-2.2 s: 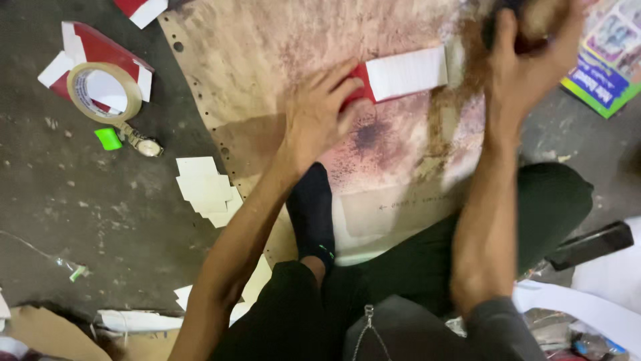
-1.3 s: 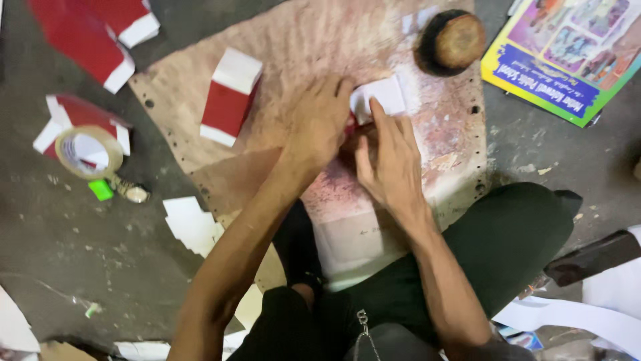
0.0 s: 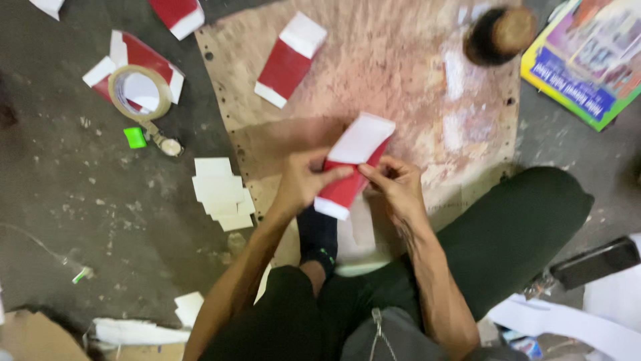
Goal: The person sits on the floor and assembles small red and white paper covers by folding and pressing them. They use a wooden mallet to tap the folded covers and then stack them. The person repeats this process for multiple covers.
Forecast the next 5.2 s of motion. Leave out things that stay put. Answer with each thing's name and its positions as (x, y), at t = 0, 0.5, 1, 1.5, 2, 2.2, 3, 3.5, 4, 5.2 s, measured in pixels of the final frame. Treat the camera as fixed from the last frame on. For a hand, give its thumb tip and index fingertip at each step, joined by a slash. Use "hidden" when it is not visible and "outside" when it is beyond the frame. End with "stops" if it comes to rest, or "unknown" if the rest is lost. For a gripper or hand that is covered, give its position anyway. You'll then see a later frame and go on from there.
thick stack of red and white paper covers: (354, 165) (341, 156) (341, 155) (341, 157) (344, 166) (343, 161) stops
left hand: (347, 167)/(343, 148) (324, 158)/(342, 139) (330, 189)/(334, 158) (334, 193)/(336, 163) (335, 191)/(336, 160) (337, 189)/(336, 157) (342, 188)/(335, 155) (342, 189)/(334, 156) (338, 192)/(334, 160) (331, 188)/(328, 159)
right hand: (361, 164)/(367, 162) (356, 182)/(356, 186) (362, 134)/(369, 122) (360, 157)/(371, 143) (365, 151)/(375, 138) (364, 146)/(374, 133) (361, 149)/(370, 132) (362, 145)/(368, 132) (358, 147)/(362, 136) (360, 147)/(370, 133)

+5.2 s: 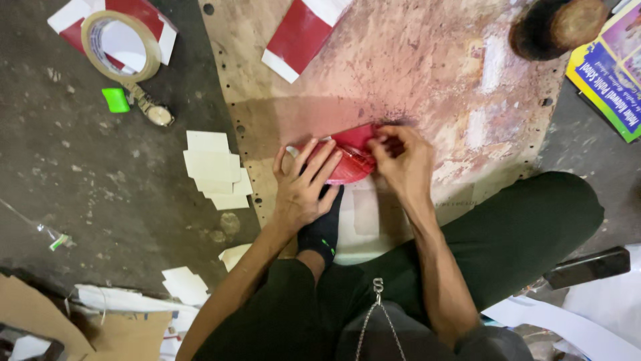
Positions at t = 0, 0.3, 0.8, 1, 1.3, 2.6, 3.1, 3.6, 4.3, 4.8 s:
thick stack of red and white paper covers: (347, 154) (345, 151) (343, 152) (344, 153) (343, 157) (341, 148) (339, 152) (336, 143) (336, 138) (337, 136)
left hand: (335, 183)/(337, 153) (339, 183)/(338, 149) (342, 183)/(337, 149) (342, 185)/(336, 150) (339, 185)/(336, 151) (343, 182)/(334, 146) (344, 182)/(332, 144) (343, 180)/(331, 144) (341, 177)/(331, 142) (339, 175)/(328, 138)
right hand: (372, 142)/(384, 127) (365, 143)/(379, 126) (366, 143)/(376, 126) (369, 141)/(376, 127) (367, 140)/(375, 127) (361, 134)/(370, 120) (362, 133)/(369, 120) (355, 136)/(363, 119) (351, 135)/(364, 118) (346, 137)/(360, 117)

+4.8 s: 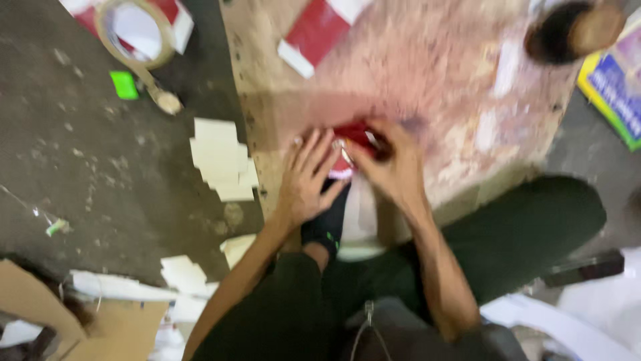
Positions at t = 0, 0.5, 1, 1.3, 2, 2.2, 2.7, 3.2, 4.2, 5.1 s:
thick stack of red and white paper covers: (348, 146) (347, 137) (346, 141) (347, 159) (345, 159) (343, 154) (343, 159) (341, 159) (340, 148) (339, 147)
left hand: (347, 185)/(339, 148) (346, 184)/(336, 149) (347, 184)/(338, 147) (346, 187)/(335, 149) (341, 184)/(332, 150) (337, 183)/(332, 151) (335, 185)/(332, 155) (337, 189)/(331, 158) (340, 184)/(328, 150) (334, 176)/(324, 144)
right hand: (357, 148)/(372, 129) (360, 149)/(371, 131) (364, 142)/(373, 125) (366, 141)/(373, 128) (364, 143)/(367, 134) (361, 145)/(373, 127) (357, 149)/(370, 130) (352, 155)/(364, 138) (347, 153)/(360, 132) (349, 147)/(357, 129)

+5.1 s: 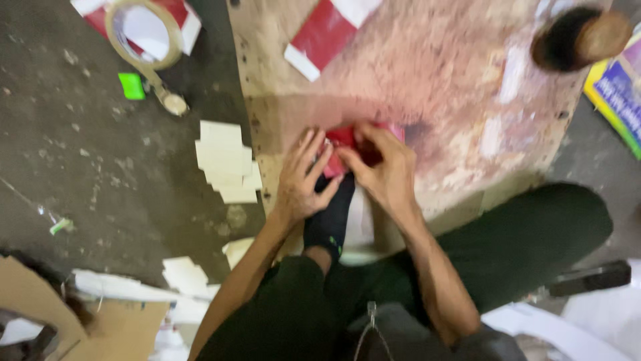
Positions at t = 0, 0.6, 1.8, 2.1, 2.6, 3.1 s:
right hand: (355, 146)/(364, 128) (356, 141)/(366, 126) (342, 155)/(355, 138) (350, 143)/(358, 125) (351, 143)/(361, 122) (354, 138)/(360, 126)

